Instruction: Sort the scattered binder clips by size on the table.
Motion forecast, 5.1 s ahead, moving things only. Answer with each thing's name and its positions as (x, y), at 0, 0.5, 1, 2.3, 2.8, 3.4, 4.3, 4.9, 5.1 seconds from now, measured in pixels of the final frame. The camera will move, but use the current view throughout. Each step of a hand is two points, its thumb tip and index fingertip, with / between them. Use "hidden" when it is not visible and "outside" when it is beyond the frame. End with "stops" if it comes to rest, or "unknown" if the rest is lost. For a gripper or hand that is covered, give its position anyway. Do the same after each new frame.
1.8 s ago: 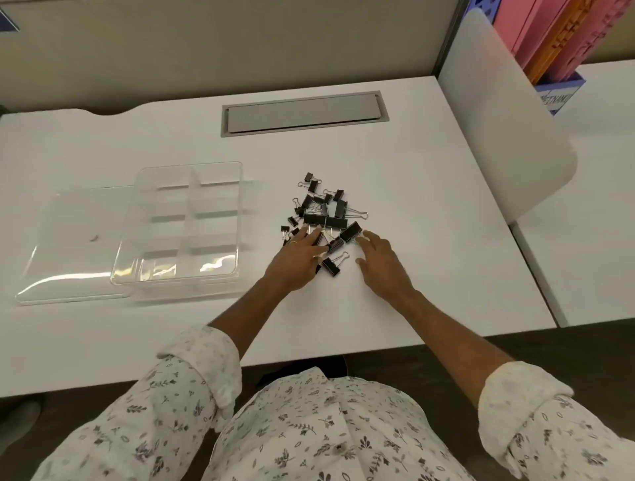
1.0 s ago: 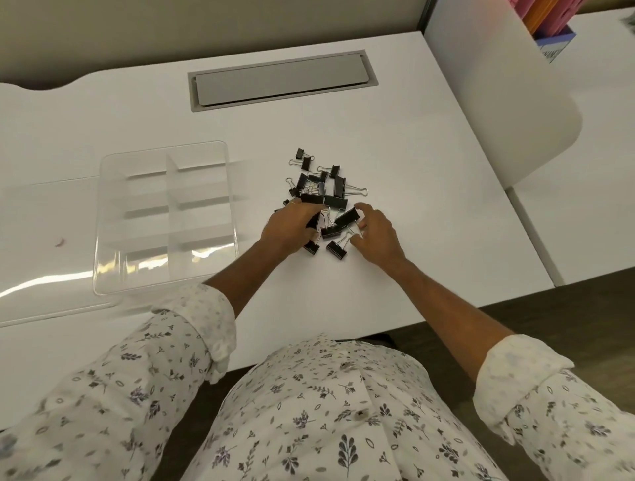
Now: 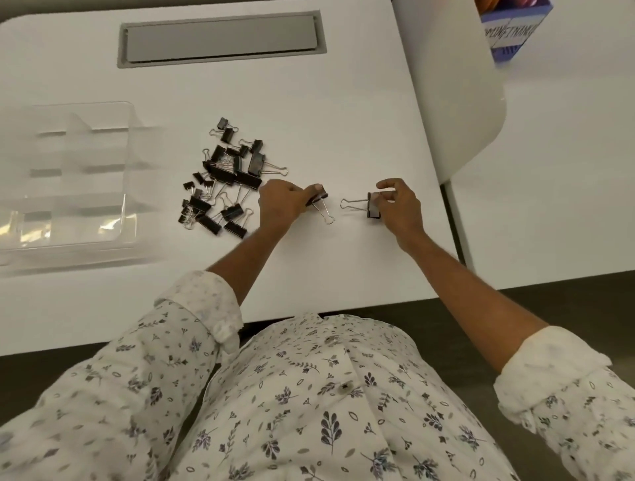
large black binder clip: (373, 205) (366, 219) (356, 221) stops
large black binder clip: (316, 196) (319, 210) stops
large black binder clip: (256, 165) (256, 165) (256, 165) (329, 154) (355, 161) (362, 179) stops
large black binder clip: (248, 181) (248, 181) (248, 181) (251, 172) (314, 162) (327, 177) (324, 181) stops
large black binder clip: (222, 175) (222, 175) (222, 175) (222, 175) (222, 175) (222, 175) (211, 179) (192, 163) (197, 148)
left hand: (323, 182)/(305, 208) (318, 202)/(308, 225) (292, 196)/(289, 212) (259, 176)/(252, 163) (327, 161)/(317, 165) (343, 175)/(323, 174) (215, 190)/(213, 171) (200, 163)/(204, 153) (206, 152)/(205, 143)
right hand: (378, 196)/(379, 189) (373, 210)/(375, 207) (351, 202)/(354, 195) (335, 154)/(336, 141) (364, 174)/(351, 154) (369, 191)/(359, 170) (254, 222)/(250, 202) (234, 210)/(241, 192) (241, 190)/(253, 183)

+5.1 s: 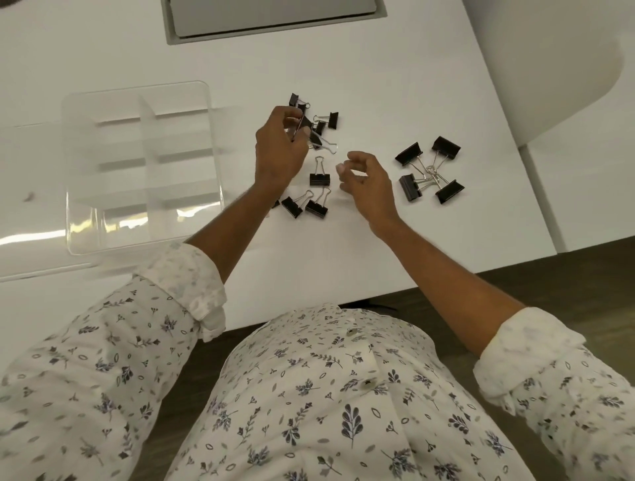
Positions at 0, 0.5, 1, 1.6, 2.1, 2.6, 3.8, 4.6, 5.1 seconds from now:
large black binder clip: (303, 125) (426, 158) (442, 162) (459, 168) stops
medium black binder clip: (292, 206) (292, 206) (290, 209) (288, 212) (309, 227) (332, 231) stops
medium black binder clip: (316, 208) (316, 208) (315, 207) (312, 207) (370, 235) stops
medium black binder clip: (319, 180) (319, 180) (319, 180) (319, 180) (319, 180) (319, 180) (374, 172) (359, 192) (359, 193)
medium black binder clip: (270, 192) (270, 192) (270, 192) (270, 192) (270, 192) (270, 192) (282, 193) (309, 180) (330, 200)
left hand: (306, 129)/(301, 119) (393, 167)/(384, 148) (347, 205)/(330, 180) (310, 234)/(289, 213) (314, 240)/(310, 231) (343, 244)/(329, 217) (279, 203)/(281, 182) (327, 183)/(313, 179) (350, 197)/(328, 200)
right hand: (342, 167)/(348, 159) (458, 141)/(458, 142) (454, 168)/(460, 167) (332, 233)/(321, 206) (363, 242)/(369, 237) (364, 242)/(363, 223) (380, 166)/(373, 162) (376, 189)/(363, 177) (389, 186)/(375, 182)

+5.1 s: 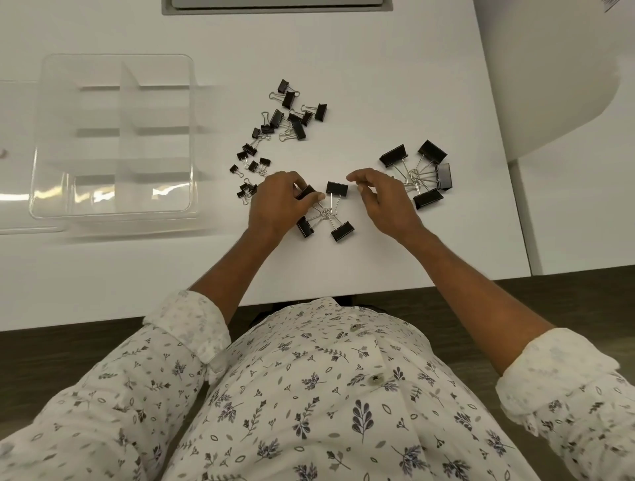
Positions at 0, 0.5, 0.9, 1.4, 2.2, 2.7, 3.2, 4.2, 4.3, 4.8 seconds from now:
small black binder clip: (299, 130) (299, 130) (306, 140) (316, 152) (358, 98) stops
small black binder clip: (320, 112) (320, 112) (320, 112) (320, 112) (320, 112) (332, 132) (356, 124) stops
small black binder clip: (288, 99) (288, 99) (288, 99) (288, 99) (288, 99) (288, 99) (288, 99) (288, 99) (288, 99) (306, 118)
left hand: (324, 192)/(304, 193) (278, 192)/(276, 182) (264, 202)/(253, 176) (268, 177)/(255, 149) (264, 166)/(257, 141) (264, 166)/(255, 140) (264, 166)/(255, 140) (274, 133)/(279, 115) (275, 134)/(282, 122) (275, 122)/(274, 116)
right hand: (365, 186)/(353, 180) (342, 175)/(331, 168) (315, 163)/(302, 144) (325, 162)/(312, 145) (360, 106)/(351, 87) (336, 141)/(334, 129) (330, 127)/(338, 113) (322, 125)/(298, 97) (321, 122)/(292, 93) (307, 124)/(305, 117)

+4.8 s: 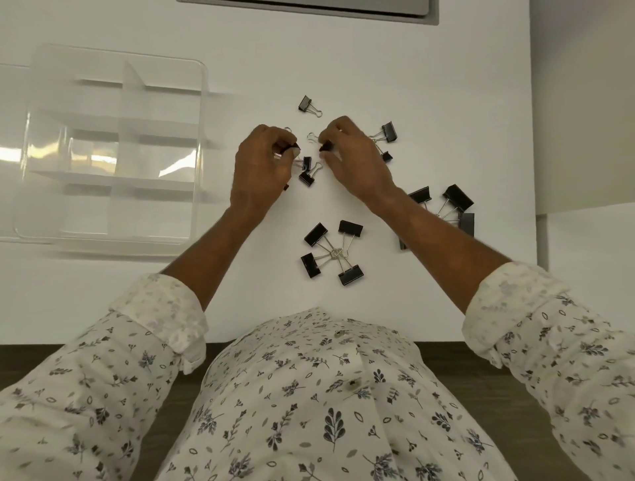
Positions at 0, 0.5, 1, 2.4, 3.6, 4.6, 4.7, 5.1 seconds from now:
small black binder clip: (326, 146) (410, 138) (375, 152) (389, 162) stops
small black binder clip: (291, 149) (345, 126) (346, 121) (351, 133) stops
little black binder clip: (307, 178) (307, 178) (307, 178) (307, 178) (287, 227) (353, 195) (353, 194) (345, 196)
little black binder clip: (307, 164) (307, 164) (307, 164) (307, 164) (307, 164) (314, 188) (314, 189) (315, 195)
left hand: (292, 150)/(291, 143) (353, 125)/(352, 121) (351, 118)/(359, 112) (288, 212)/(289, 194) (261, 219)/(263, 204) (310, 179)/(318, 176) (308, 188)/(319, 189) (282, 185)/(298, 187)
right hand: (326, 153)/(325, 144) (392, 137)/(399, 133) (361, 150)/(374, 150) (346, 177)/(337, 162) (296, 215)/(287, 200) (359, 198)/(356, 174) (357, 197)/(354, 174) (337, 197)/(341, 176)

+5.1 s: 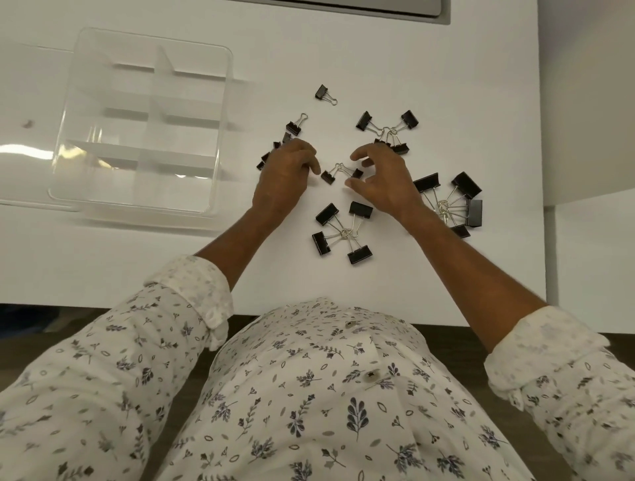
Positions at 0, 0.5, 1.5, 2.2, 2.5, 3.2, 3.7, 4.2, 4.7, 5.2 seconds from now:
little black binder clip: (357, 175) (343, 176) (343, 176) (343, 176) (343, 176) (343, 176) (343, 176) (343, 176) (343, 176) (347, 181)
little black binder clip: (321, 92) (320, 94) (357, 135) hidden hidden hidden hidden (347, 155) stops
little black binder clip: (294, 128) (290, 127) (322, 156) stops
tiny black binder clip: hidden hidden hidden hidden hidden (279, 150) (288, 143) (341, 137) (337, 150) (345, 155)
left hand: (296, 166)/(311, 168) (290, 130)/(290, 127) (321, 159)/(324, 127) (280, 182)/(267, 150) (277, 204)/(254, 175) (276, 206)/(252, 178) (272, 205)/(254, 178) (261, 204)/(257, 185) (265, 203)/(257, 184) (267, 205)/(258, 185)
right hand: (349, 179)/(353, 159) (327, 111)/(323, 87) (347, 144)/(347, 143) (331, 156)/(319, 152) (306, 168)/(295, 166) (295, 148)/(279, 144) (284, 150)/(284, 146) (347, 142)/(348, 129) (345, 155)/(343, 141) (355, 188)/(345, 174)

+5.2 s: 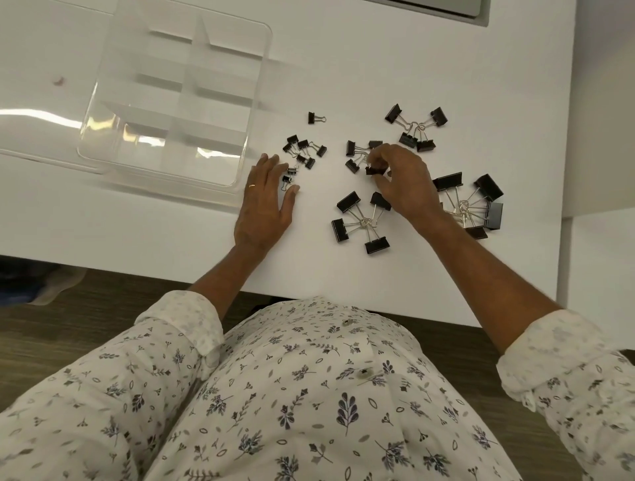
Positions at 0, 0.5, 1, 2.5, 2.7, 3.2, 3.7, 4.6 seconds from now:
tiny black binder clip: (310, 163) (310, 163) (310, 163) (310, 179) (305, 178) (315, 166) hidden hidden
tiny black binder clip: (292, 172) (292, 172) (290, 188) (292, 186) (292, 186) (285, 192) (284, 190) (294, 194)
left hand: (291, 186)/(284, 166) (289, 192)/(284, 174) (281, 203)/(278, 182) (292, 200)/(282, 178) (293, 199)/(280, 178) (290, 199)/(282, 183) (291, 199)/(271, 173) (292, 201)/(283, 189)
right hand: (380, 178)/(372, 163) (339, 180)/(322, 165) (326, 191)/(306, 171) (307, 183)/(307, 176) (303, 183)/(301, 175) (316, 166)/(313, 147) (312, 168)/(290, 145) (317, 170)/(313, 165)

